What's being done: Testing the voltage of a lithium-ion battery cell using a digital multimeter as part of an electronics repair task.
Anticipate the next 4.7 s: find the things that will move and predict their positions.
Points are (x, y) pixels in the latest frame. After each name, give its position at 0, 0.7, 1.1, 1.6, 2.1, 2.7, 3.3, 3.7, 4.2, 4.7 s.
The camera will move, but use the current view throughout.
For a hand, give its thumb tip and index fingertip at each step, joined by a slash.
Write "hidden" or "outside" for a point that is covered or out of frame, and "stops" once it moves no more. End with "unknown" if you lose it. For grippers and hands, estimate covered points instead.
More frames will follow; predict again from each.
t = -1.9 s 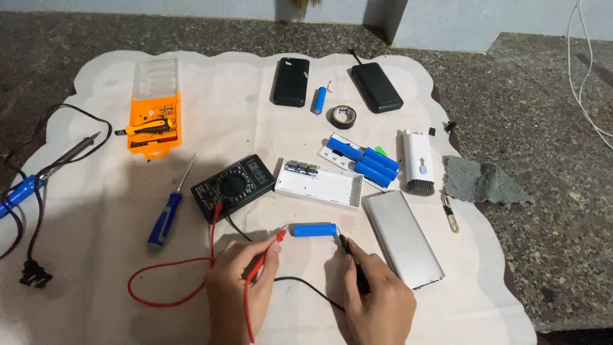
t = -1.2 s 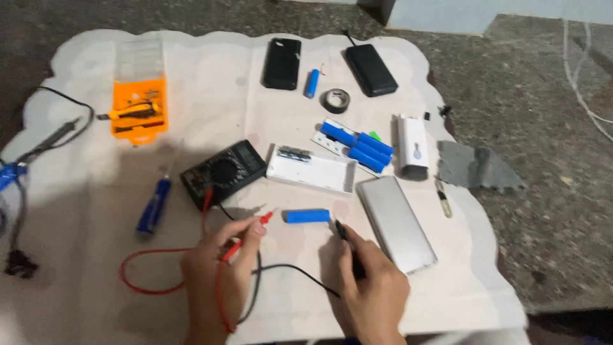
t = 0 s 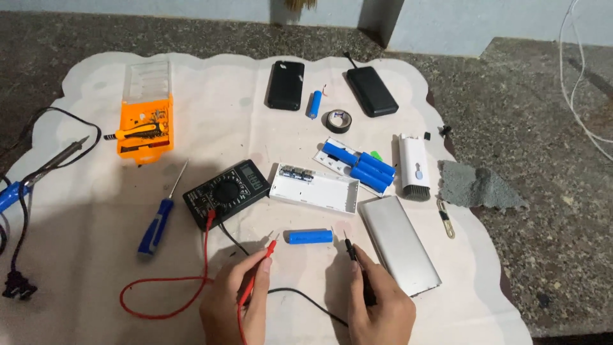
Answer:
red multimeter probe: (259, 270) (266, 273) (263, 272) (257, 263) (263, 241) (272, 236) (283, 244) (260, 255) (257, 260) (262, 272)
black multimeter probe: (360, 268) (357, 270) (359, 269) (369, 258) (391, 222) (368, 218) (370, 222) (378, 254) (379, 257) (375, 259)
left hand: (266, 263)/(266, 256) (276, 264)/(272, 257) (270, 263)/(266, 254) (264, 248)/(260, 247) (274, 226)/(274, 229) (279, 220)/(279, 240) (294, 226)/(294, 228) (273, 243)/(271, 241) (269, 255)/(263, 249) (277, 265)/(274, 258)
right hand: (356, 269)/(355, 249) (355, 270)/(353, 249) (356, 268)/(353, 248) (371, 265)/(371, 219) (378, 216)/(361, 222) (360, 212)/(350, 218) (361, 221)/(357, 225) (372, 238)/(358, 244) (374, 252)/(359, 249) (376, 254)/(364, 248)

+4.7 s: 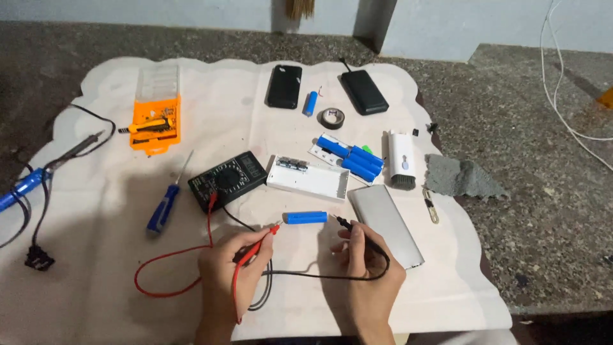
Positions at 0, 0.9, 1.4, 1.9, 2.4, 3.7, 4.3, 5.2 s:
black multimeter probe: (358, 234) (351, 234) (353, 233) (353, 235) (350, 235) (348, 237) stops
right hand: (358, 228)/(349, 226) (350, 228)/(339, 227) (355, 228)/(344, 227) (354, 229)/(344, 228) (356, 227)/(344, 226) (348, 232)/(331, 233) stops

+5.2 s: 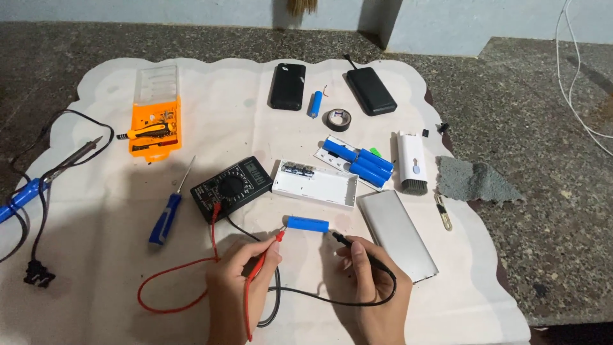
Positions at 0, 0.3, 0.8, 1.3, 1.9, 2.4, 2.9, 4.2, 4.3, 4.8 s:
red multimeter probe: (265, 254) (265, 257) (266, 261) (233, 251) (238, 251) (238, 251) (241, 250) (237, 249) (237, 248) (245, 259)
black multimeter probe: (355, 249) (355, 251) (357, 255) (357, 246) (326, 188) (327, 186) (348, 173) (339, 187) (323, 222) (346, 229)
blue lithium-ion cell: (307, 224) (307, 224) (307, 224) (307, 224) (300, 176) (299, 184) (295, 178) stops
blue lithium-ion cell: (340, 150) (340, 150) (340, 150) (340, 150) (340, 150) (340, 150) (338, 148) (317, 180) (310, 223) (329, 233)
left hand: (277, 249)/(276, 243) (279, 251)/(278, 244) (280, 253)/(278, 248) (239, 239)/(244, 234) (244, 244)/(249, 236) (245, 243)/(249, 234) (250, 240)/(253, 234) (245, 237)/(247, 231) (245, 237)/(246, 231) (256, 247)/(262, 240)
right hand: (356, 244)/(342, 244) (356, 247)/(342, 246) (357, 247)/(341, 249) (349, 249)/(338, 238) (309, 188)/(307, 179) (311, 191)/(310, 176) (340, 167)/(333, 158) (325, 189)/(321, 176) (310, 229)/(307, 217) (330, 228)/(330, 228)

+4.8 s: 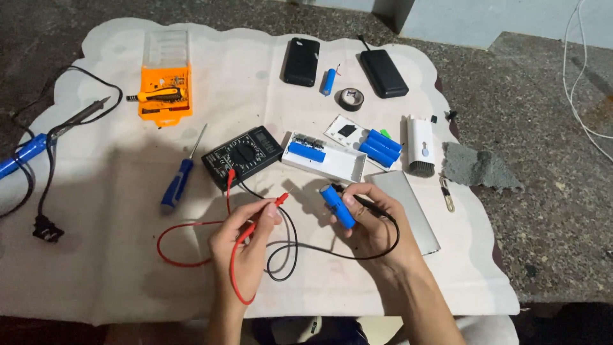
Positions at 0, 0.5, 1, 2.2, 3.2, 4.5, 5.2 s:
red multimeter probe: (259, 222) (262, 221) (280, 228) (283, 229) (279, 229) (277, 224) (276, 225)
black multimeter probe: (358, 199) (360, 198) (389, 207) (379, 232) (371, 241) stops
blue lithium-ion cell: (337, 206) (333, 210) (324, 210) stops
left hand: (271, 211)/(276, 205) (274, 210)/(279, 205) (292, 224)/(295, 216) (295, 223)/(299, 220) (291, 221)/(290, 223) (292, 219)/(291, 214) (291, 220)/(291, 215)
right hand: (342, 198)/(343, 198) (338, 200)/(341, 197) (378, 204)/(366, 199) (374, 226)/(364, 222) (369, 236)/(359, 230) (364, 235)/(355, 229) (362, 235)/(354, 228)

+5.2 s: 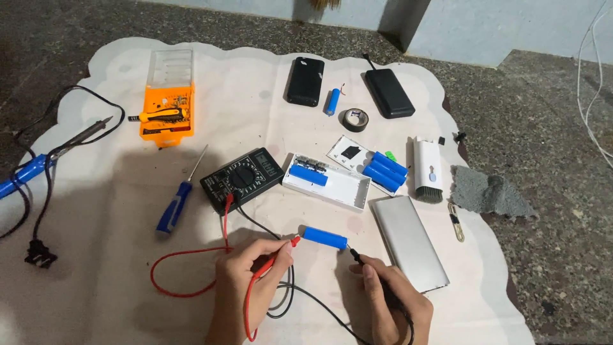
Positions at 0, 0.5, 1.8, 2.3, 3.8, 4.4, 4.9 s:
red multimeter probe: (276, 257) (277, 258) (276, 259) (278, 255) (279, 240) (284, 239) (280, 234)
black multimeter probe: (374, 274) (375, 277) (377, 278) (373, 273) (374, 245) stops
blue lithium-ion cell: (325, 238) (325, 238) (325, 238) (322, 231) (325, 212) stops
left hand: (292, 251)/(291, 246) (292, 253)/(291, 249) (290, 251)/(292, 245) (292, 248)/(292, 241) (291, 233)/(294, 226) (297, 235)/(298, 228) (291, 229)/(292, 223)
right hand: (366, 271)/(358, 261) (366, 272)/(357, 264) (368, 274)/(358, 265) (365, 266)/(355, 260) (372, 236)/(357, 227) stops

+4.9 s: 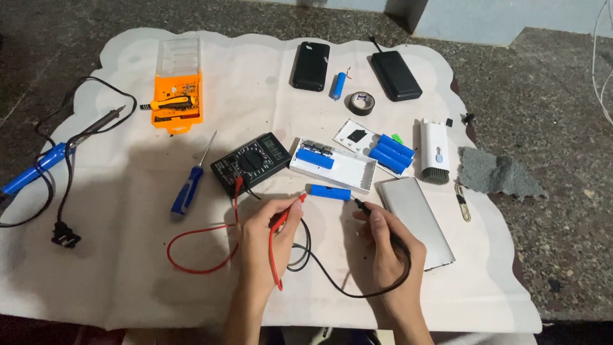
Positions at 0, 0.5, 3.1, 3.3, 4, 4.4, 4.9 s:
red multimeter probe: (287, 214) (287, 216) (342, 247) (343, 250) (341, 248) (347, 249) (335, 246)
black multimeter probe: (378, 221) (381, 221) (367, 230) (368, 230) (365, 229) (368, 229) (369, 232)
right hand: (376, 214)/(360, 207) (378, 214)/(362, 206) (347, 233)/(342, 216) (346, 231)/(341, 217) (342, 234)/(341, 215) (346, 233)/(346, 216) (363, 225)/(348, 213)

